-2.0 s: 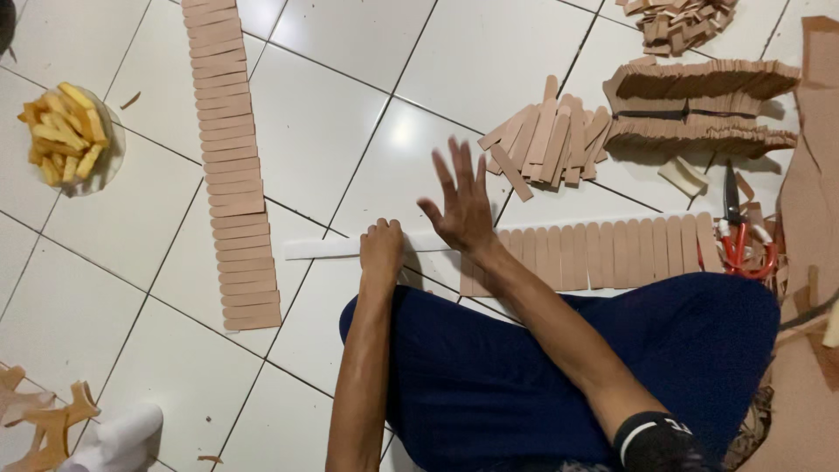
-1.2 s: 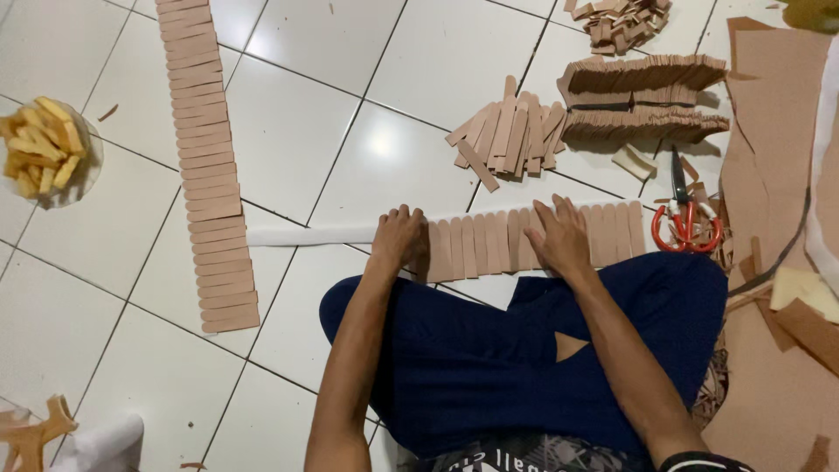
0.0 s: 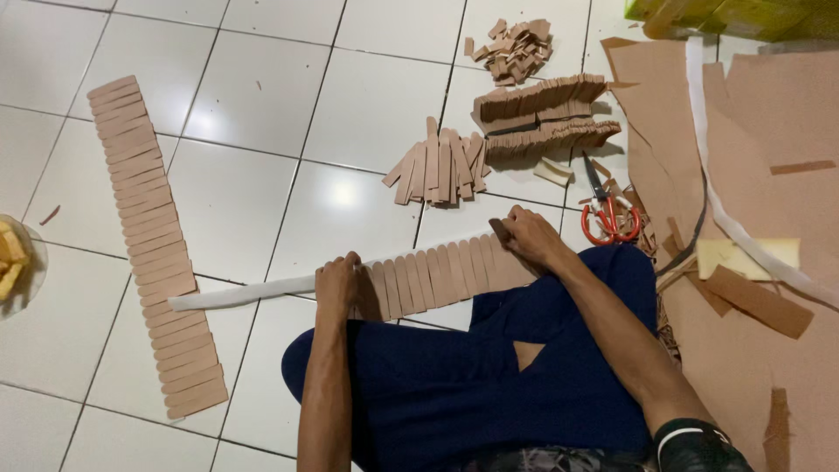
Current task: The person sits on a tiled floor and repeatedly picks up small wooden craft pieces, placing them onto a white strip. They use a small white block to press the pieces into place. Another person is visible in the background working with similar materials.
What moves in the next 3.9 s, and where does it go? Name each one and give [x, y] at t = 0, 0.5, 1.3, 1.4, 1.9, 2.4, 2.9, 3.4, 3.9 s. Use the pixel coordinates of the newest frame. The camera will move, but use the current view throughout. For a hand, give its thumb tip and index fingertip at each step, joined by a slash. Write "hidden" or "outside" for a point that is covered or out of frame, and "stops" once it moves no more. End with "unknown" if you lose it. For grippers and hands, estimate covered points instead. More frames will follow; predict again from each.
white strip with attached tan pieces: [426, 275] [515, 235] [534, 231] stops
tan round-tipped craft piece: [501, 231] [600, 177] [458, 267] [460, 267] [462, 254] [458, 263] stops
left hand: [356, 278]/[356, 263] [436, 240]/[445, 218] [416, 289]/[405, 250] [416, 278]/[411, 247] [417, 268]/[421, 243] [428, 269]/[434, 247] stops
right hand: [505, 241]/[505, 228] [619, 172]/[621, 168] [455, 285]/[465, 285] [457, 280]/[465, 281] [468, 268]/[464, 263] [464, 272]/[466, 265] [457, 277]/[462, 273] stops

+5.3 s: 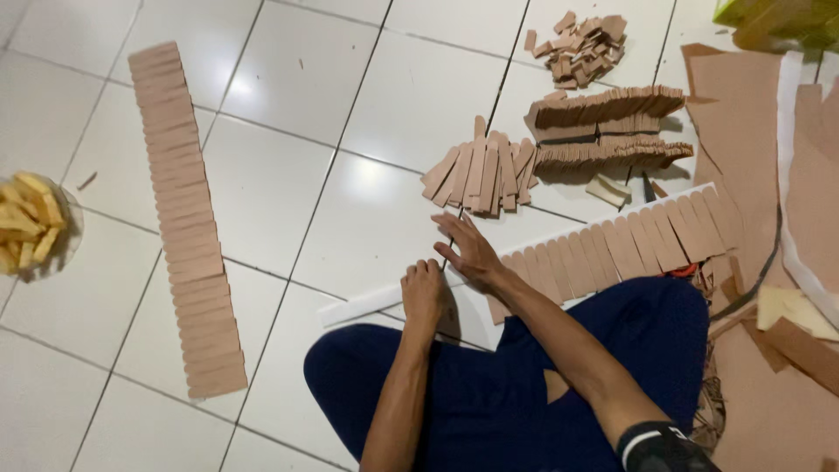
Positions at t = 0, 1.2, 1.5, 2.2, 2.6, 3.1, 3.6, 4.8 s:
white strip with attached tan pieces: [564, 262] [576, 244] [576, 246] [576, 244] [578, 245] [577, 256] [585, 243] [580, 244]
tan round-tipped craft piece: hidden hidden hidden hidden hidden [466, 171] [515, 172] [479, 278]
left hand: [435, 283]/[433, 272] [458, 268]/[462, 251] [457, 269]/[462, 254] [457, 272]/[463, 248] [463, 276]/[476, 253] [447, 265]/[445, 250] [456, 268]/[452, 251] [450, 270]/[455, 256]
right hand: [433, 247]/[433, 219] [481, 275]/[485, 271] [482, 273]/[487, 273] [481, 270]/[487, 269] [485, 246]/[498, 243] [443, 227]/[457, 203] [514, 178]/[520, 175] [477, 276]/[482, 275]

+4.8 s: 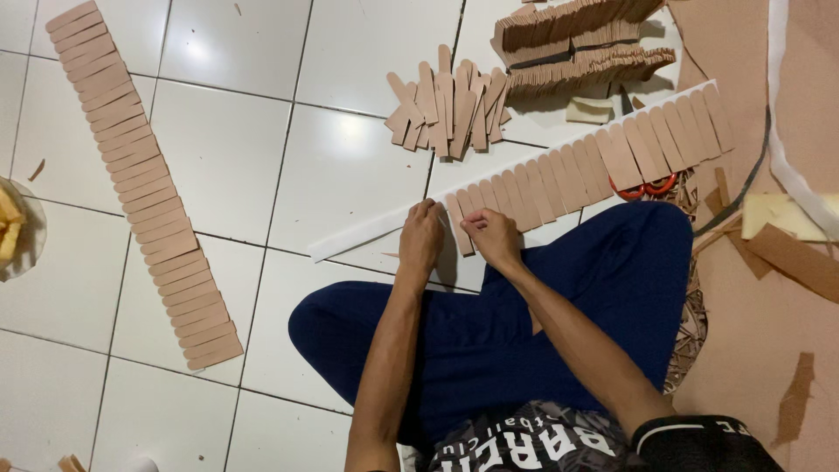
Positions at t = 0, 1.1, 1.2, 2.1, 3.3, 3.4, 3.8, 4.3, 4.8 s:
white strip with attached tan pieces: [564, 177] [564, 172] [568, 169] [567, 174] [566, 175] [568, 175] [568, 177] [542, 195] [596, 161]
tan round-tipped craft piece: hidden [496, 102] [503, 114] [451, 233] [448, 233] [451, 233] [483, 205] stops
left hand: [435, 220]/[439, 205] [453, 227]/[451, 192] [453, 228]/[447, 192] [430, 246]/[428, 209] [427, 234]/[429, 208] [428, 235]/[435, 206] [429, 230]/[437, 204] [423, 222]/[423, 208] [465, 209]/[463, 175]
right hand: [462, 222]/[468, 220] [488, 124]/[495, 120] [496, 128]/[504, 127] [460, 234]/[461, 228] [458, 233]/[462, 233] [458, 233]/[462, 234] [516, 169]/[519, 159] [639, 133]/[628, 101] [647, 96]/[649, 72]

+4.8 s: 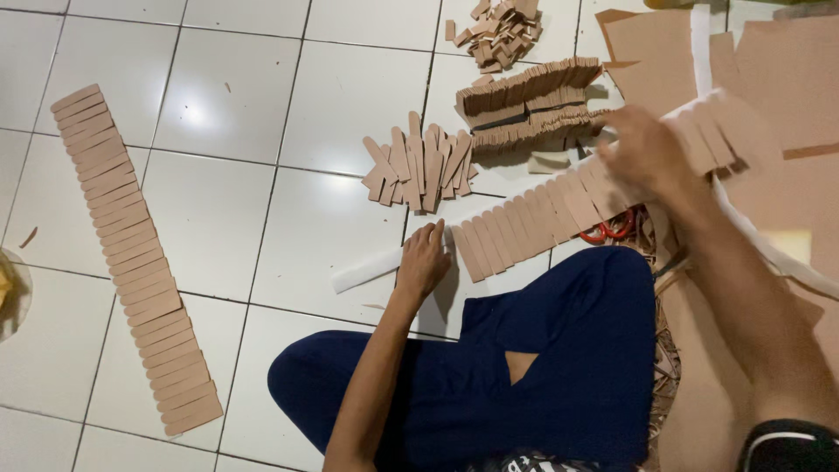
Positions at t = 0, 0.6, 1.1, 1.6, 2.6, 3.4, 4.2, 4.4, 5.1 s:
tan round-tipped craft piece: hidden [415, 160] [419, 162] [448, 265] [442, 266] [438, 257] stops
tan round-tipped craft piece: hidden hidden hidden hidden hidden [401, 191] [433, 273] stops
left hand: [446, 255]/[442, 222] [422, 269]/[423, 248] [409, 256]/[409, 241] [426, 264]/[429, 245] [423, 263]/[429, 244] [437, 273]/[440, 243] [420, 273]/[422, 254] stops
right hand: [601, 145]/[601, 124] [419, 184]/[429, 170] [428, 157]/[437, 156] [454, 261]/[456, 257] [452, 261]/[457, 257] [406, 187]/[420, 179] [442, 263]/[444, 258] [442, 264]/[446, 259] [445, 264]/[450, 262]

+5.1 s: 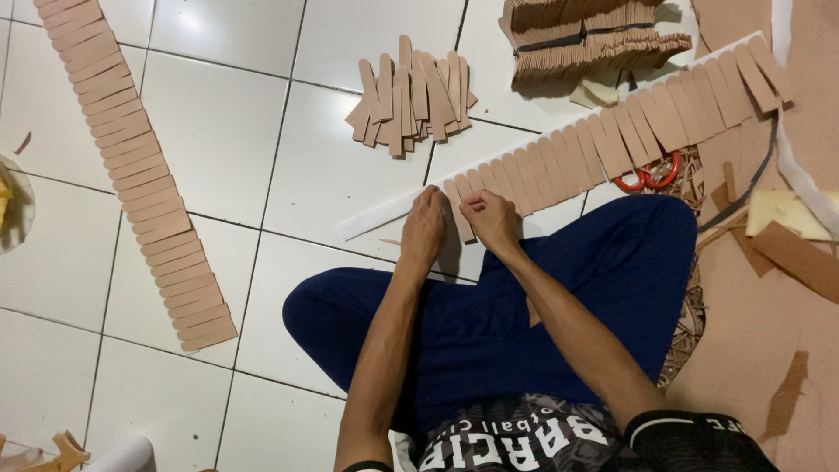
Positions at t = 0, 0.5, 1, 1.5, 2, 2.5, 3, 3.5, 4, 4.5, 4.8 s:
tan round-tipped craft piece: hidden hidden [442, 79] [462, 213] [450, 215] stops
tan round-tipped craft piece: hidden hidden hidden hidden hidden hidden hidden [455, 86] [465, 111] [471, 105] [489, 166]
left hand: [440, 211]/[442, 194] [448, 214]/[449, 181] [450, 213]/[454, 180] [441, 210]/[442, 189] [433, 211]/[431, 190] [437, 205]/[433, 191] [435, 212]/[436, 189] [442, 219]/[443, 186] [448, 217]/[446, 184] [435, 214]/[433, 190] [428, 214]/[428, 188]
right hand: [462, 205]/[468, 203] [459, 181]/[470, 183] [444, 94]/[450, 90] [477, 203]/[478, 197] [457, 214]/[463, 211] [457, 213]/[464, 211] [456, 213]/[464, 212] [435, 119]/[449, 117] [467, 104]/[471, 98] [468, 101]/[477, 99] [491, 170]/[494, 160]

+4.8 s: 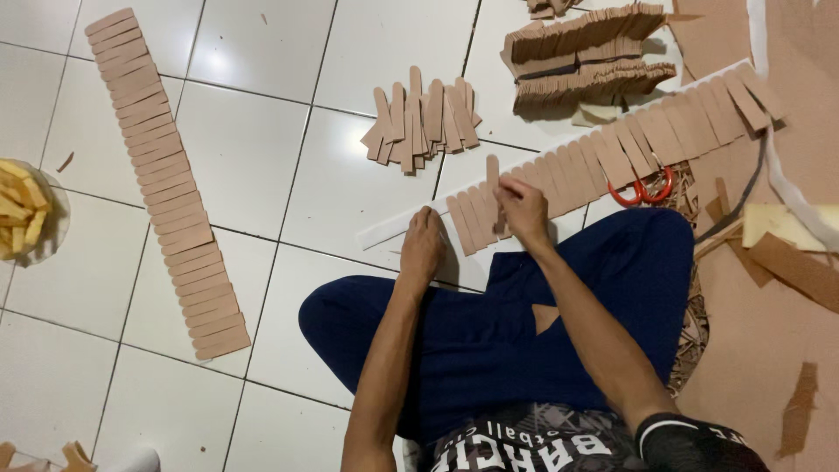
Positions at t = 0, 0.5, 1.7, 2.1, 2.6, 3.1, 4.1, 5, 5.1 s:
tan round-tipped craft piece: [494, 185] [451, 231] [449, 229] [450, 218] [450, 218] [450, 218] [450, 218] hidden hidden
tan round-tipped craft piece: hidden hidden hidden [464, 116] [483, 196] [444, 233] stops
right hand: [496, 191]/[499, 182] [455, 231]/[461, 228] [451, 229]/[458, 229] [459, 131]/[474, 115] [485, 209]/[487, 202] [452, 241]/[455, 237] [448, 240]/[454, 239] [449, 125]/[460, 113] [462, 115]/[469, 116]

